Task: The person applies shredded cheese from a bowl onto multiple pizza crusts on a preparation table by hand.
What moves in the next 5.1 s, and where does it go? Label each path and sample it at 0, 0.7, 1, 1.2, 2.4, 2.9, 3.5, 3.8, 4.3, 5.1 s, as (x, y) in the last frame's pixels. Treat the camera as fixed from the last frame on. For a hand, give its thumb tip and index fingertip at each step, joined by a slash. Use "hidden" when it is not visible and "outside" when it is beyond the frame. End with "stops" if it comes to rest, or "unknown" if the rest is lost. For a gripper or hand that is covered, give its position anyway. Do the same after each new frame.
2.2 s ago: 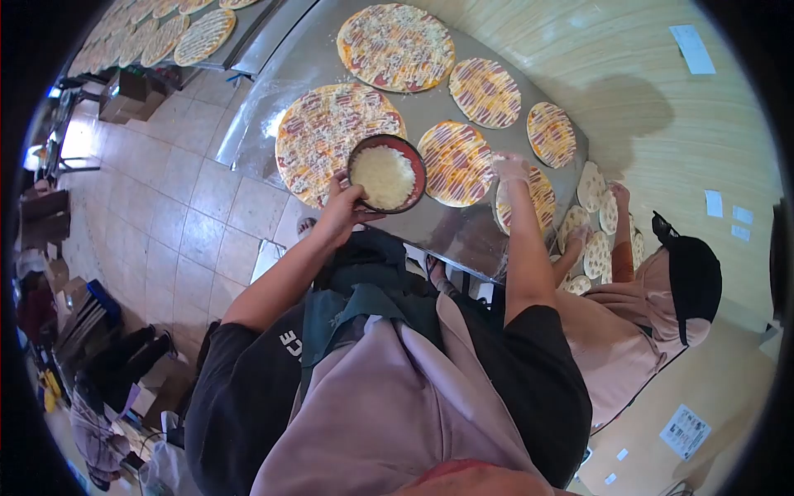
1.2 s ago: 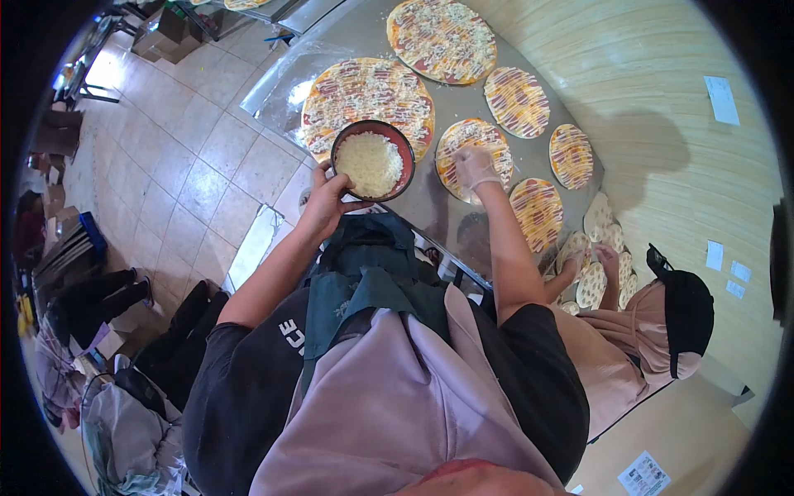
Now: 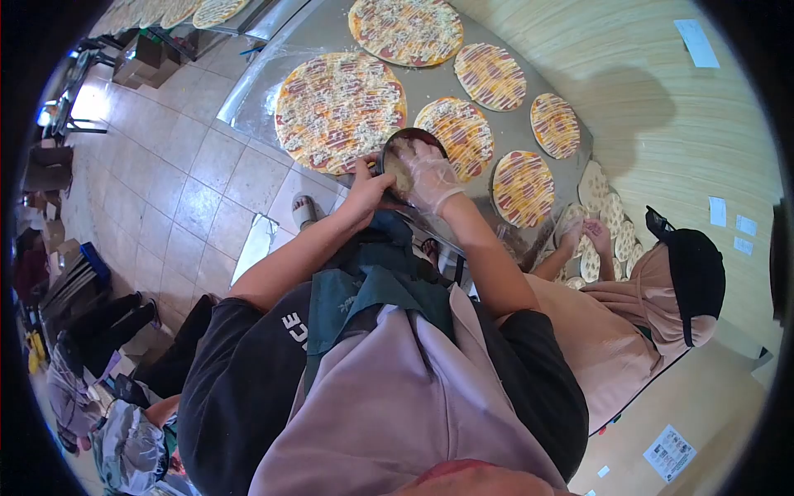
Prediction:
red and black bowl of shredded cheese: (407, 161) (402, 167) (380, 168) (374, 169) (380, 162) (365, 172) (410, 174) (420, 171) (390, 164) (401, 161)
left hand: (395, 178)/(382, 159) (383, 182)/(371, 163) (360, 185)/(348, 168) (355, 188)/(340, 167) (357, 181)/(347, 158) (345, 190)/(333, 172) (391, 190)/(379, 168) (396, 183)/(386, 161) (371, 182)/(358, 159) (379, 178)/(371, 159)
right hand: (407, 174)/(408, 154) (463, 145)/(461, 140) (462, 111)/(460, 116) (476, 134)/(474, 136) (460, 159)/(459, 157) (465, 123)/(465, 119) (411, 190)/(408, 177) (447, 172)/(443, 168) (457, 135)/(456, 134) (486, 135)/(484, 132)

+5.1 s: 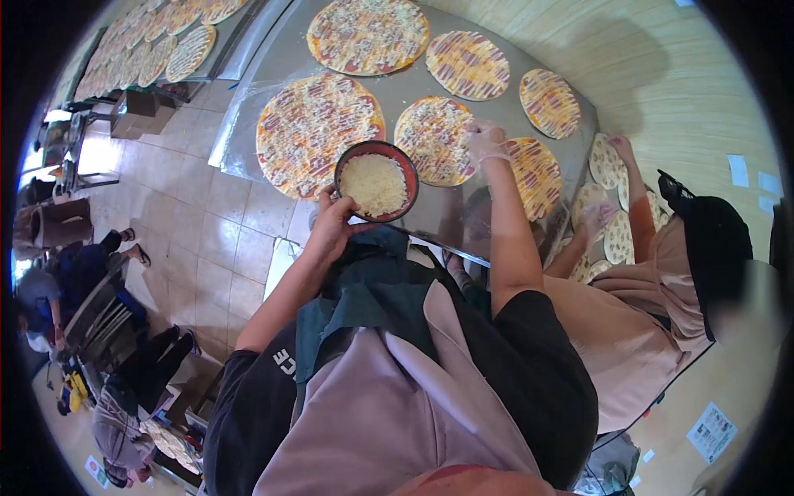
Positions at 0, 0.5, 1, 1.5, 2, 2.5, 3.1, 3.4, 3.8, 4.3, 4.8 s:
red and black bowl of shredded cheese: (376, 181) (403, 165) (418, 165) (431, 178) (474, 193) (449, 173) (392, 189) (397, 190) (428, 185) (430, 181) (444, 179)
left hand: (354, 203)/(347, 184) (384, 189)/(374, 169) (394, 188)/(376, 160) (399, 194)/(393, 162) (455, 202)/(440, 171) (430, 192)/(414, 166) (377, 216)/(354, 192) (383, 215)/(362, 193) (410, 207)/(391, 184) (412, 202)/(397, 180) (424, 200)/(406, 172)
right hand: (470, 130)/(468, 127) (397, 173)/(388, 153) (404, 189)/(410, 185) (409, 195)/(408, 182) (486, 186)/(485, 182) (559, 181)/(559, 176) (534, 142)/(533, 142) (518, 165)/(515, 156) (517, 195)/(512, 191) (557, 190)/(555, 190) (537, 165)/(535, 164)

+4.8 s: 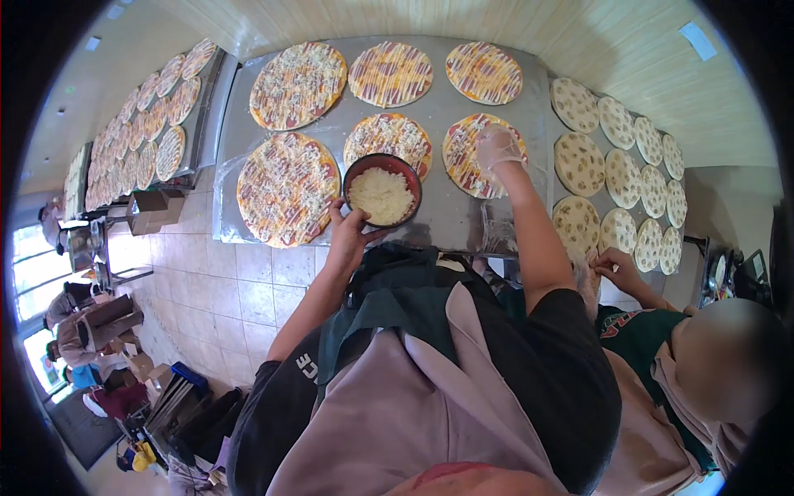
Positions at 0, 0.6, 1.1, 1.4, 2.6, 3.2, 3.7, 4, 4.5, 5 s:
red and black bowl of shredded cheese: (381, 190) (404, 187) (404, 184) (372, 190) (360, 195) (366, 196) (397, 193) (401, 192) (416, 185) (421, 182)
left hand: (365, 215)/(348, 196) (387, 212)/(371, 192) (388, 203)/(373, 187) (357, 214)/(346, 200) (348, 221)/(335, 207) (351, 222)/(339, 205) (378, 216)/(363, 192) (386, 215)/(370, 189) (400, 206)/(385, 182) (404, 198)/(391, 180)
right hand: (485, 138)/(483, 137) (399, 216)/(392, 202) (472, 152)/(469, 144) (480, 141)/(474, 138) (517, 140)/(522, 141) (508, 153)/(507, 151) (405, 181)/(396, 170) (408, 210)/(396, 202) (415, 217)/(411, 204) (467, 151)/(461, 147)

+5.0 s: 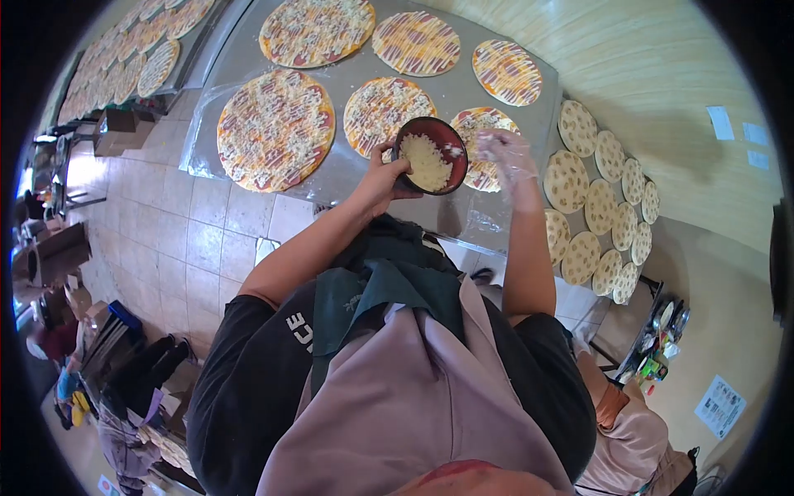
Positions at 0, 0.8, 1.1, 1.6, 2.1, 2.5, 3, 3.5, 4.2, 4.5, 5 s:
red and black bowl of shredded cheese: (429, 156) (348, 152) (349, 152) (368, 153) (356, 157) (376, 156) (406, 159) (412, 142) (376, 72) (348, 86) (317, 94)
left hand: (410, 168)/(397, 146) (330, 174)/(317, 157) (331, 172)/(316, 157) (348, 174)/(336, 153) (338, 178)/(329, 160) (355, 177)/(339, 155) (387, 179)/(373, 151) (393, 158)/(381, 134) (355, 84)/(349, 77) (323, 100)/(323, 88) (291, 115)/(294, 100)
right hand: (482, 140)/(478, 134) (496, 109)/(496, 108) (517, 135)/(515, 133) (522, 144)/(522, 142) (499, 173)/(498, 171) (485, 145)/(486, 144) (407, 180)/(399, 164) (409, 155)/(409, 145) (444, 29)/(444, 25) (442, 24)/(443, 23) (403, 19)/(407, 19)

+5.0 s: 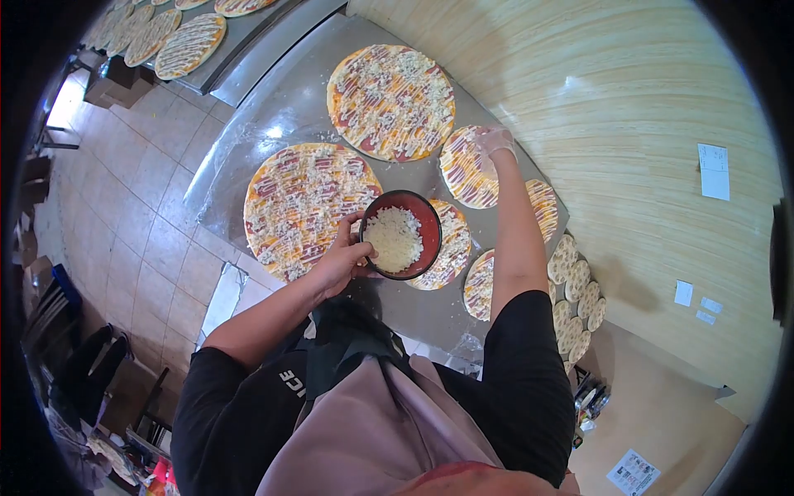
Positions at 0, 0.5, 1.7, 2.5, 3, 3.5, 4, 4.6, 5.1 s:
red and black bowl of shredded cheese: (401, 234) (407, 240) (411, 238) (414, 231) (419, 237) (461, 263) (499, 291) (483, 282) (479, 281)
left hand: (373, 253)/(367, 218) (379, 257)/(372, 219) (386, 252)/(379, 218) (388, 243)/(383, 209) (394, 249)/(389, 213) (442, 279)/(433, 242) (485, 300)/(476, 271) (467, 293)/(456, 261) (461, 292)/(453, 260)
right hand: (475, 133)/(478, 133) (472, 172)/(470, 171) (496, 176)/(499, 177) (492, 174)/(492, 170) (508, 173)/(510, 169) (440, 274)/(444, 254) (508, 287)/(504, 283) (535, 209)/(534, 207) (554, 187)/(554, 190)

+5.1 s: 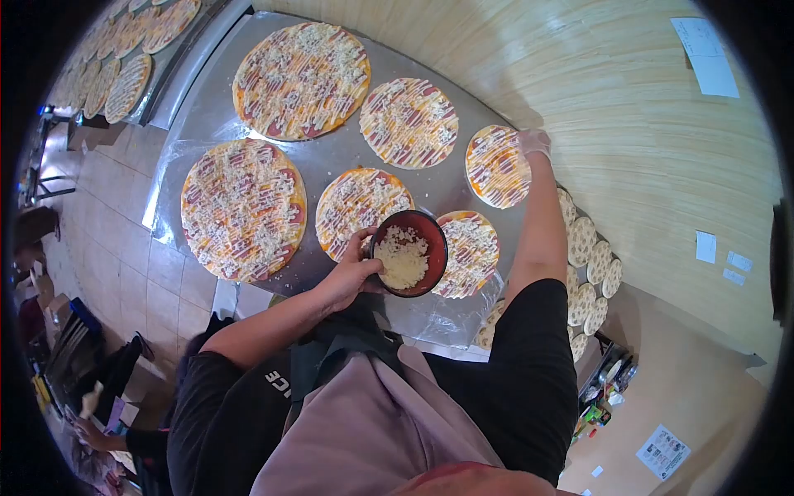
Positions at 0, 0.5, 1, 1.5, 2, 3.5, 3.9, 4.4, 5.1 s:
red and black bowl of shredded cheese: (408, 253) (419, 260) (425, 270) (451, 278) (458, 282) (430, 247) (428, 247) (429, 255) (426, 269)
left hand: (382, 269)/(376, 233) (394, 273)/(389, 238) (402, 286)/(394, 249) (426, 293)/(422, 254) (439, 293)/(433, 257) (407, 259)/(400, 222) (403, 260)/(397, 224) (405, 268)/(399, 231) (401, 282)/(396, 242)
right hand: (521, 131)/(523, 135) (526, 185)/(526, 186) (511, 173)/(511, 172) (433, 294)/(432, 277) (434, 295)/(441, 288) (525, 149)/(525, 147) (529, 159)/(534, 161) (531, 164)/(536, 163) (520, 189)/(523, 187)

